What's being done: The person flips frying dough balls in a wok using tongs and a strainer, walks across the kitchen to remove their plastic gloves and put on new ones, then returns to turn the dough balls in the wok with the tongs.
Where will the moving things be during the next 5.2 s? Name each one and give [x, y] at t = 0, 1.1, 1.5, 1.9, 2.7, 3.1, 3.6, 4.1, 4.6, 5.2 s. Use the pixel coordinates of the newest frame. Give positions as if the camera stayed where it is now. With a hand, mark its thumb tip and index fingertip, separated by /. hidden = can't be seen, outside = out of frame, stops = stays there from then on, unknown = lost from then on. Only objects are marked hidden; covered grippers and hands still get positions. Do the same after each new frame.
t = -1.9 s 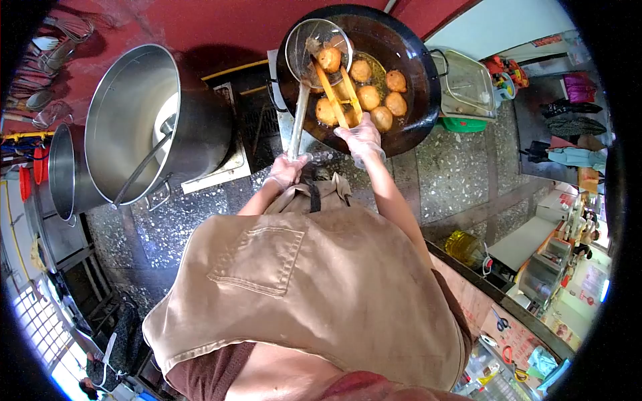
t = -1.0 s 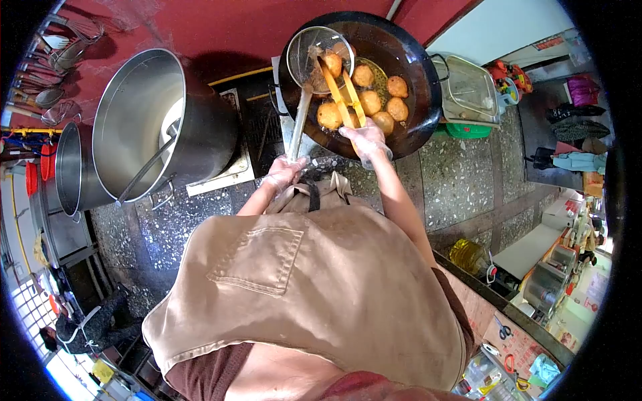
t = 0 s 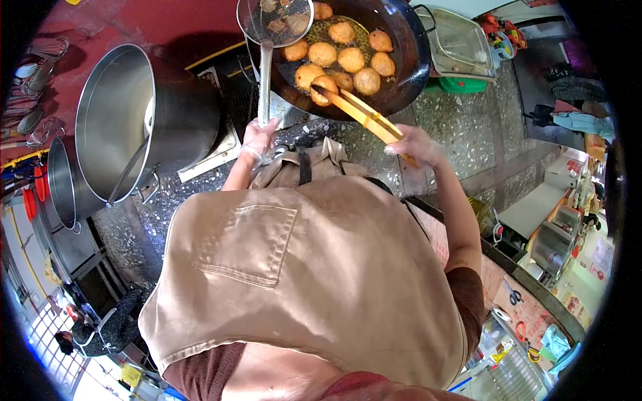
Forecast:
wire mesh strainer with metal handle: [269, 38] [269, 40] [270, 40] [271, 40] [271, 41] [271, 40] [273, 41] [273, 55] [266, 76] [272, 79]
wooden tongs: [365, 117] [351, 103] [355, 115] [342, 105] [348, 114] [350, 119] [348, 119] [351, 120] [352, 121] [379, 105]
fried dough ball: [323, 90] [309, 84] [312, 86] [307, 80] [308, 84] [310, 85] [310, 85] [312, 85] [314, 86] [319, 80]
left hand: [279, 119]/[274, 126] [279, 123]/[274, 129] [277, 122]/[272, 128] [279, 122]/[274, 127] [276, 122]/[272, 127] [276, 123]/[271, 129] [274, 125]/[269, 130] [268, 139]/[261, 147] [243, 170]/[235, 171] [246, 177]/[233, 174]
right hand: [389, 148]/[388, 137] [370, 138]/[381, 121] [372, 150]/[384, 134] [363, 141]/[376, 126] [364, 150]/[378, 135] [364, 156]/[379, 139] [365, 156]/[379, 140] [364, 158]/[379, 143] [367, 156]/[381, 139] [397, 141]/[416, 113]

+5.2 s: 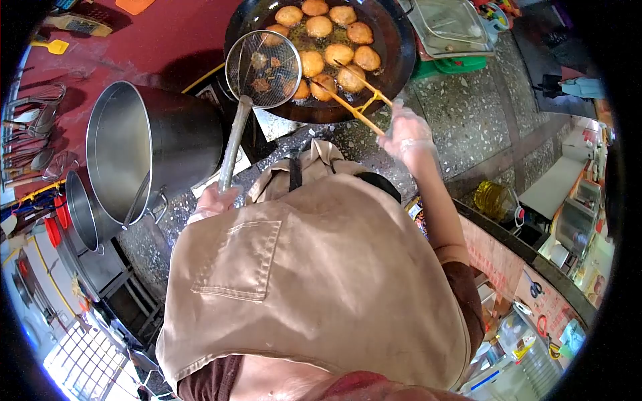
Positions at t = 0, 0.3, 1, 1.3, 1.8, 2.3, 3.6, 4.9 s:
wooden tongs: [359, 101] [356, 83] [343, 70] [349, 73] [352, 87] [350, 87] [352, 76] [354, 81]
fried dough ball: [310, 63] [310, 63] [307, 50] [308, 48] [273, 60] stops
right hand: [384, 137]/[402, 104] [381, 100]/[383, 70] [364, 97]/[375, 84] [353, 85]/[359, 93] [353, 92]/[355, 101] [354, 93]/[354, 103] [359, 111]/[362, 107] [390, 102]/[385, 68]

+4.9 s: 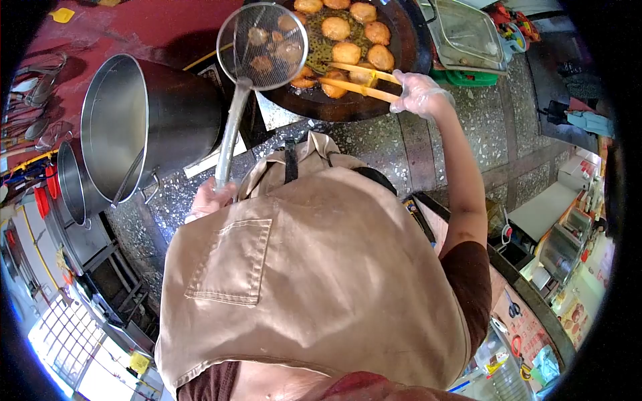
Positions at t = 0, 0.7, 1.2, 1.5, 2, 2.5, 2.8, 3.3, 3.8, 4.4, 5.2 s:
wire mesh strainer with metal handle: [248, 76] [228, 41] [241, 33] [246, 29] [256, 33] [259, 31] [260, 31] [260, 31] [263, 32] stops
wooden tongs: [365, 82] [339, 95] [333, 103] [330, 105] stops
left hand: [235, 184]/[229, 185] [244, 133]/[240, 141] [260, 116]/[253, 120] [265, 110]/[261, 118] [271, 108]/[267, 119] [276, 107]/[271, 115] [276, 107]/[271, 115] [276, 107]/[271, 117] [274, 105]/[267, 114] stops
right hand: [399, 109]/[398, 74] [367, 129]/[378, 110] [352, 137]/[369, 115] [345, 142]/[370, 113] [340, 145]/[364, 123] [340, 146]/[363, 125] [340, 145]/[363, 124] [341, 144]/[363, 123] [340, 141]/[359, 130] [336, 145]/[353, 135] [336, 146]/[353, 135]

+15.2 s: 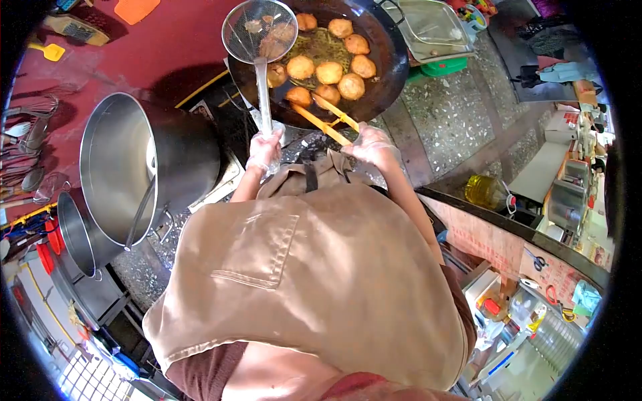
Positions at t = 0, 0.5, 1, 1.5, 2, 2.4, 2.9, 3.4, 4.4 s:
wire mesh strainer with metal handle: [261, 58] [259, 59] [258, 58] [253, 62] [268, 98] [301, 117] [433, 35] [442, 22] hidden
wooden tongs: [329, 121] [330, 120] [386, 93] [355, 84] [399, 57] [404, 84] [471, 57] [455, 34] hidden
left hand: [282, 129]/[276, 138] [282, 130]/[278, 139] [282, 131]/[277, 138] [290, 134]/[287, 142] [316, 174]/[313, 181] [344, 197]/[340, 202] [438, 88]/[431, 96] [425, 53]/[413, 48] [531, 81]/[529, 62]
right hand: [345, 151]/[361, 135] [347, 151]/[365, 132] [385, 134]/[405, 116] [363, 126]/[372, 107] [389, 99]/[399, 81] [412, 124]/[414, 108] [468, 68]/[465, 72] [449, 38]/[445, 45] [534, 174]/[526, 179]

